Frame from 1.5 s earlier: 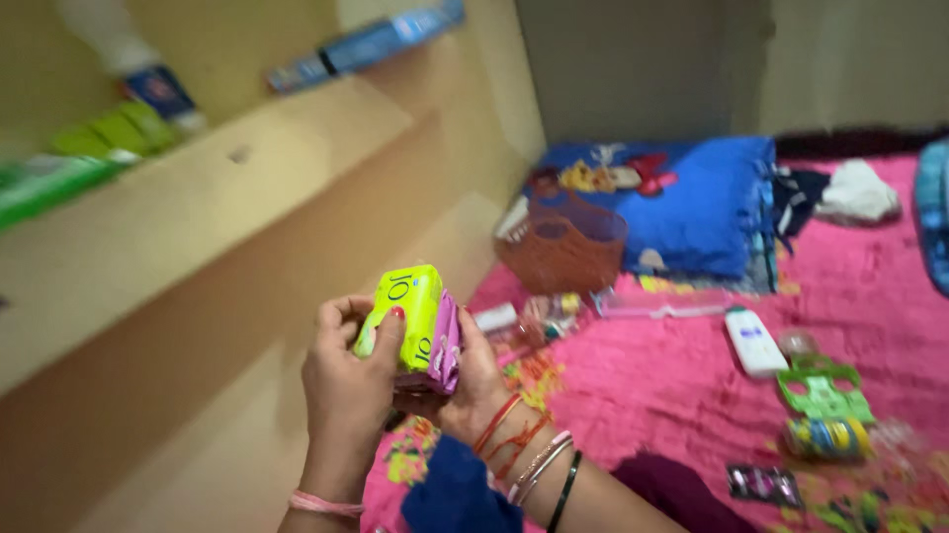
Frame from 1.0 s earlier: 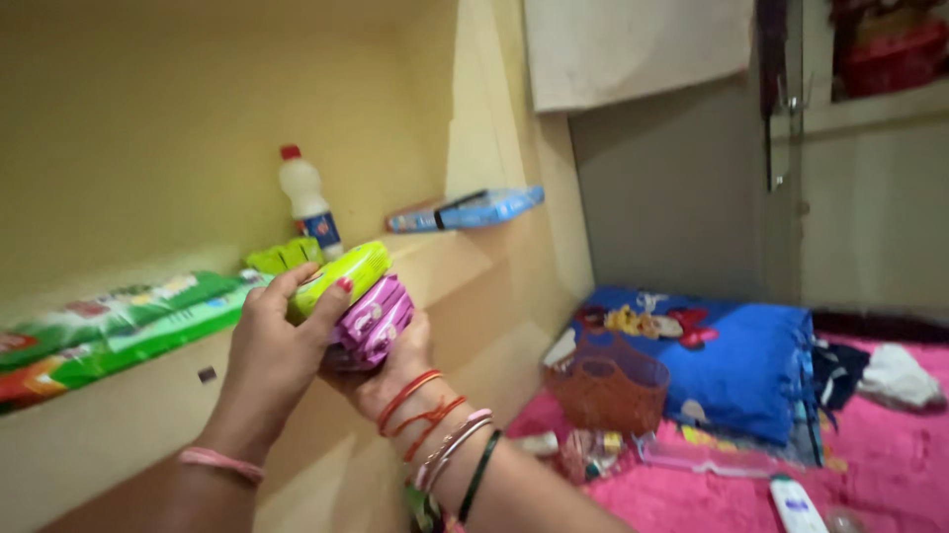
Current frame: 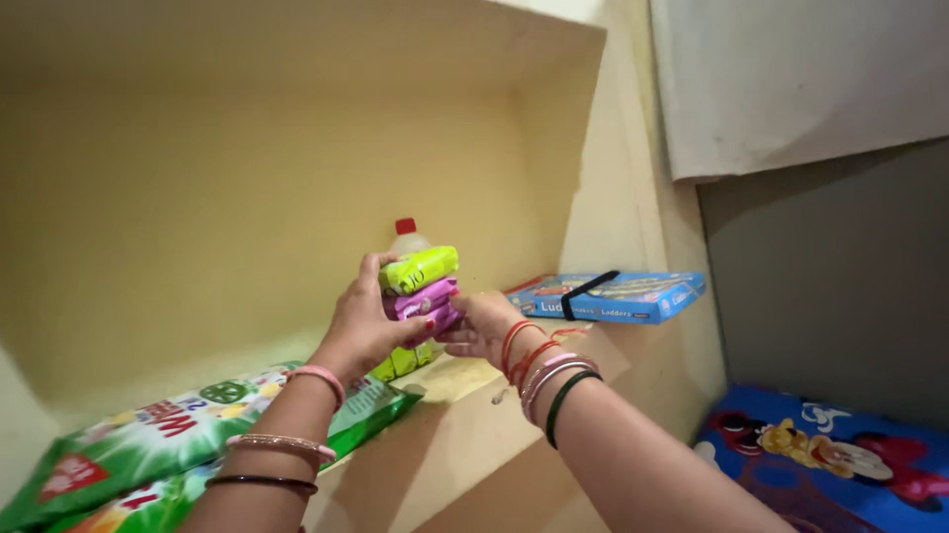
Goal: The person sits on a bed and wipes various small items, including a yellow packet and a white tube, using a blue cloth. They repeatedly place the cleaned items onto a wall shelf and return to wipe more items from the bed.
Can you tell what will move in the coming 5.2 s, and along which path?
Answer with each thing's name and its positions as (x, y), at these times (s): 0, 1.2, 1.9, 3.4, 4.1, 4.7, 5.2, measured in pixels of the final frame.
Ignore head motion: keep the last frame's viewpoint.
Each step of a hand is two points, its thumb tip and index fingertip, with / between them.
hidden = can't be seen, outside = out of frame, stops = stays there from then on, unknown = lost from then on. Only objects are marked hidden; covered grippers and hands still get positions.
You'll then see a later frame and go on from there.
lime green soap bar: (420, 269) (405, 260) (400, 263) (365, 265) (380, 291) (390, 276) (390, 276)
purple soap pack: (424, 305) (390, 298) (391, 295) (392, 309) (433, 275) (417, 288) (387, 255)
left hand: (428, 323)/(393, 260) (385, 313)/(359, 267) (377, 293)/(378, 260) (365, 285)/(354, 273) (376, 314)/(369, 297) (388, 264)/(382, 262) (383, 272)/(373, 246)
right hand: (455, 299)/(445, 312) (412, 348)/(404, 312) (399, 358)/(393, 309) (383, 333)/(425, 270) (418, 294)/(454, 258) (410, 296)/(442, 261) (412, 292)/(434, 269)

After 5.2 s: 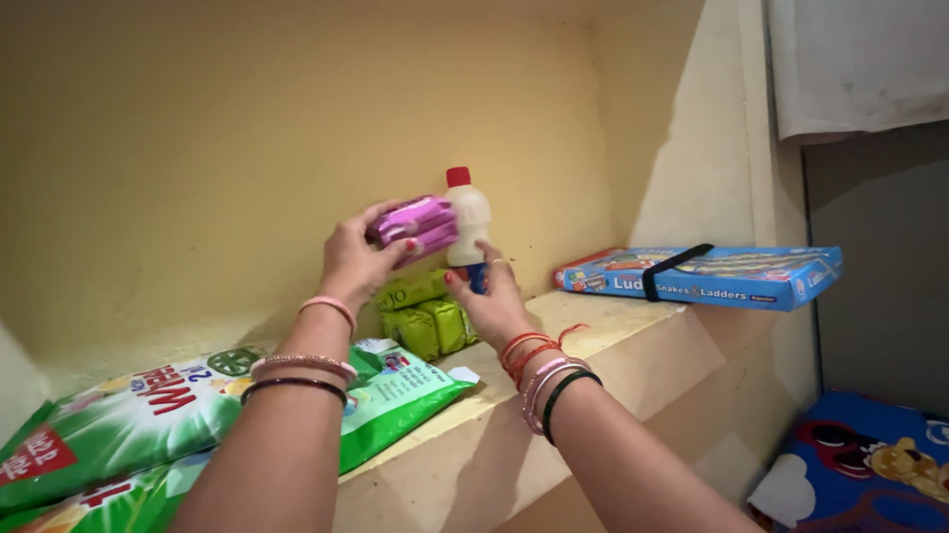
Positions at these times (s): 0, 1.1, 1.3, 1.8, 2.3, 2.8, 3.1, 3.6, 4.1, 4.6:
purple soap pack: (417, 228) (419, 247) (428, 244) (401, 284) (401, 284) hidden hidden hidden hidden hidden
left hand: (412, 252)/(399, 217) (412, 269)/(413, 266) (425, 262)/(430, 244) (501, 344)/(499, 330) outside outside outside outside outside outside
right hand: (449, 278)/(476, 248) (446, 312)/(449, 293) (455, 300)/(454, 286) (508, 393)/(513, 373) outside outside outside outside outside outside

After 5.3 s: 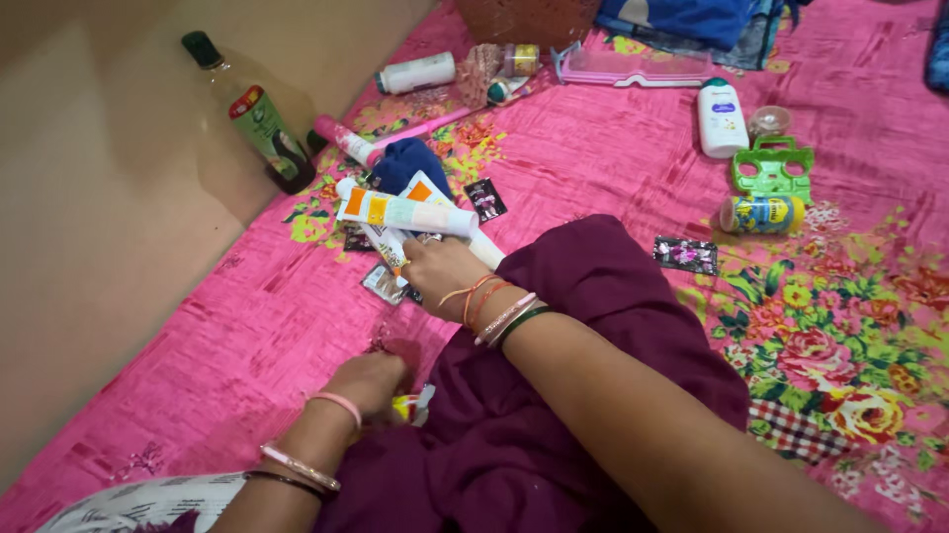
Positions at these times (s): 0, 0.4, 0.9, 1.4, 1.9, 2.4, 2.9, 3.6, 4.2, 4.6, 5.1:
yellow packet: (403, 406) (333, 279) (510, 128) (494, 146) (469, 140) (465, 171) (461, 199) (446, 199) (433, 198) (457, 170) (464, 177)
blue cloth: (408, 164) (408, 164) (408, 164) (431, 163) (369, 43) (461, 146) (440, 197) (460, 188) (395, 246) (401, 201) (485, 164)
left hand: (395, 423)/(397, 383) (339, 267)/(313, 262) (410, 130)/(415, 129) (422, 156)/(409, 142) (364, 54)/(355, 18) (493, 121)/(474, 72) (469, 136)/(454, 120) (476, 158)/(460, 128) (351, 160)/(360, 168) (345, 147)/(371, 150) (500, 143)/(472, 119)
right hand: (423, 287)/(415, 279) (383, 264)/(389, 242) (543, 96)/(489, 112) (522, 121)/(476, 124) (491, 110)/(446, 115) (478, 117)/(443, 115) (483, 138)/(437, 149) (499, 131)/(437, 146) (437, 158)/(413, 180) (463, 129)/(419, 140) (484, 145)/(453, 138)

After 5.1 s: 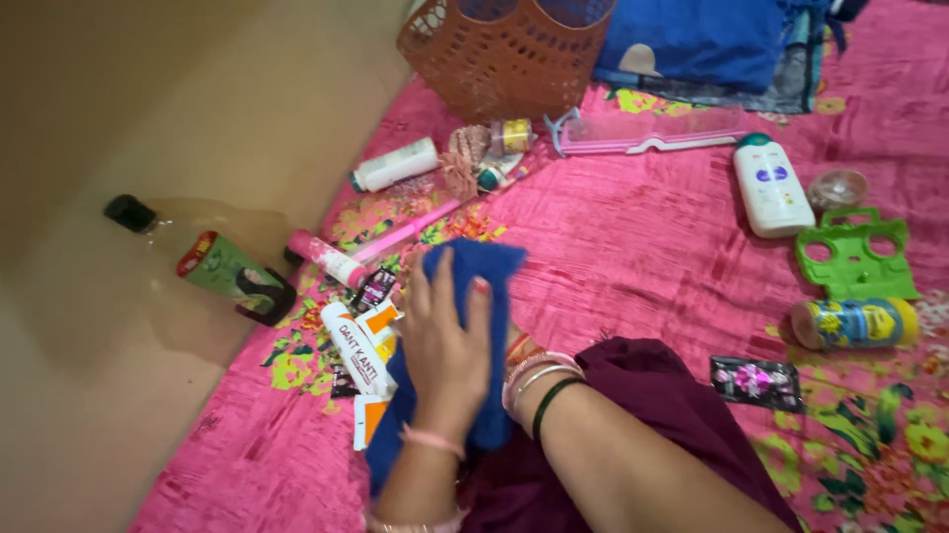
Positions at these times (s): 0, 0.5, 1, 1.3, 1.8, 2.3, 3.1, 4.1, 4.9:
yellow packet: (448, 318) (458, 321) (466, 317) (420, 328) (400, 333) (392, 346) (393, 359) (374, 381) (414, 330)
blue cloth: (460, 348) (433, 369) (431, 382) (396, 417) (383, 443) (383, 443) (383, 443) (383, 443) (376, 424)
left hand: (483, 290)/(444, 258) (414, 274)/(399, 251) (439, 282)/(428, 253) (346, 285)/(350, 292) (366, 339)/(380, 345) (368, 339)/(373, 338) (374, 349)/(361, 328) (338, 347)/(333, 343) (320, 375)/(323, 352)
right hand: (470, 270)/(430, 268) (467, 258)/(435, 273) (475, 258)/(428, 278) (425, 305)/(386, 302) (406, 303)/(386, 309) (387, 352)/(376, 329) (403, 348)/(385, 332) (393, 337)/(389, 349) (416, 309)/(397, 317)

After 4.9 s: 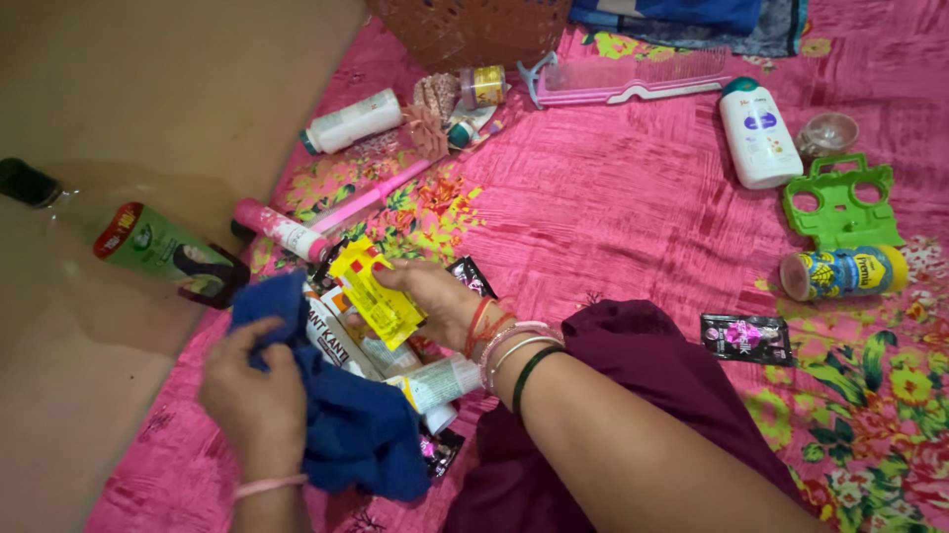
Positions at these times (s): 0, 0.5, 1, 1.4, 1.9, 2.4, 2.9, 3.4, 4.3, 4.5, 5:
yellow packet: (377, 292) (393, 299) (409, 307) (404, 297) (397, 285) (390, 264) (388, 247) (381, 264) (409, 294) (415, 301) (420, 294)
blue cloth: (338, 397) (384, 312) (399, 330) (405, 322) (400, 357) (429, 356) (425, 370) (371, 351) (416, 340) (416, 355) (429, 331)
left hand: (273, 347)/(274, 322) (423, 273)/(408, 234) (377, 235)/(364, 217) (422, 269)/(401, 224) (352, 217)/(346, 233) (352, 220)/(345, 230) (373, 253)/(359, 273) (260, 270)/(281, 293) (414, 238)/(402, 214) (391, 211)/(379, 233) (373, 194)/(371, 215)
right hand: (377, 269)/(356, 279) (434, 211)/(386, 245) (443, 212)/(407, 238) (451, 208)/(405, 243) (406, 230)/(380, 255) (388, 273)/(377, 241) (398, 248)/(391, 223) (400, 243)/(378, 232) (430, 206)/(384, 217) (414, 217)/(386, 239) (417, 230)/(396, 238)

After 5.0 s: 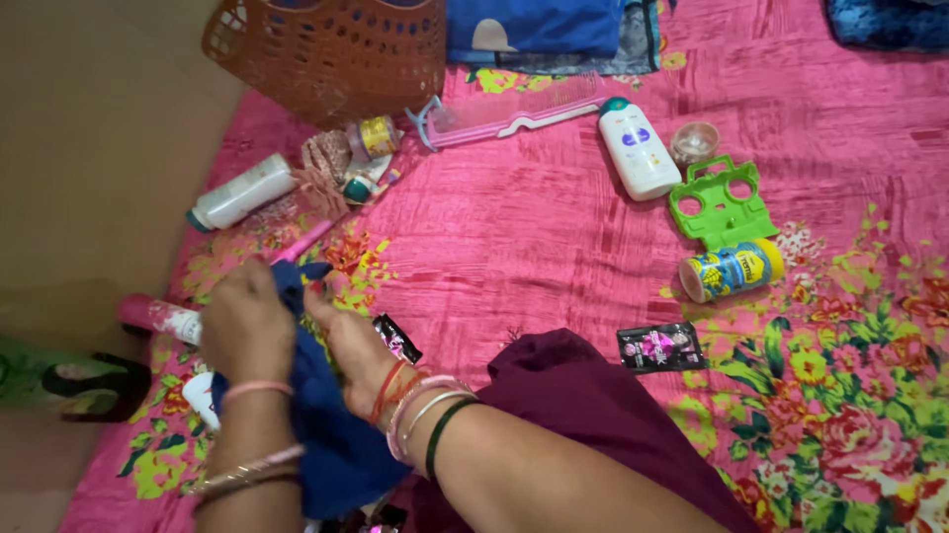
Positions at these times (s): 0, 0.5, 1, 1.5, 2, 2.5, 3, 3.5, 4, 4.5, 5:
yellow packet: (326, 362) (332, 353) (290, 331) (303, 318) (301, 297) (313, 299) (283, 307) (284, 323) (305, 333) (264, 338) (188, 386)
blue cloth: (326, 407) (325, 423) (282, 439) (341, 441) (340, 435) (324, 460) (315, 438) (277, 439) (288, 424) (278, 437) outside
left hand: (255, 268)/(261, 287) (287, 322)/(258, 304) (158, 379)/(186, 398) (263, 319)/(264, 345) (315, 340)/(305, 373) (255, 383)/(263, 404) (240, 346)/(235, 333) (105, 392)/(127, 388) (270, 345)/(258, 315) (176, 324)/(173, 355) (34, 480)/outside
right hand: (312, 295)/(291, 307) (313, 291)/(282, 310) (298, 294)/(270, 314) (298, 308)/(284, 310) (316, 275)/(296, 280) (330, 268)/(304, 270) (270, 321)/(272, 293) (270, 331)/(274, 307) (298, 362)/(287, 342) (252, 358)/(247, 345) (181, 417)/(154, 359)

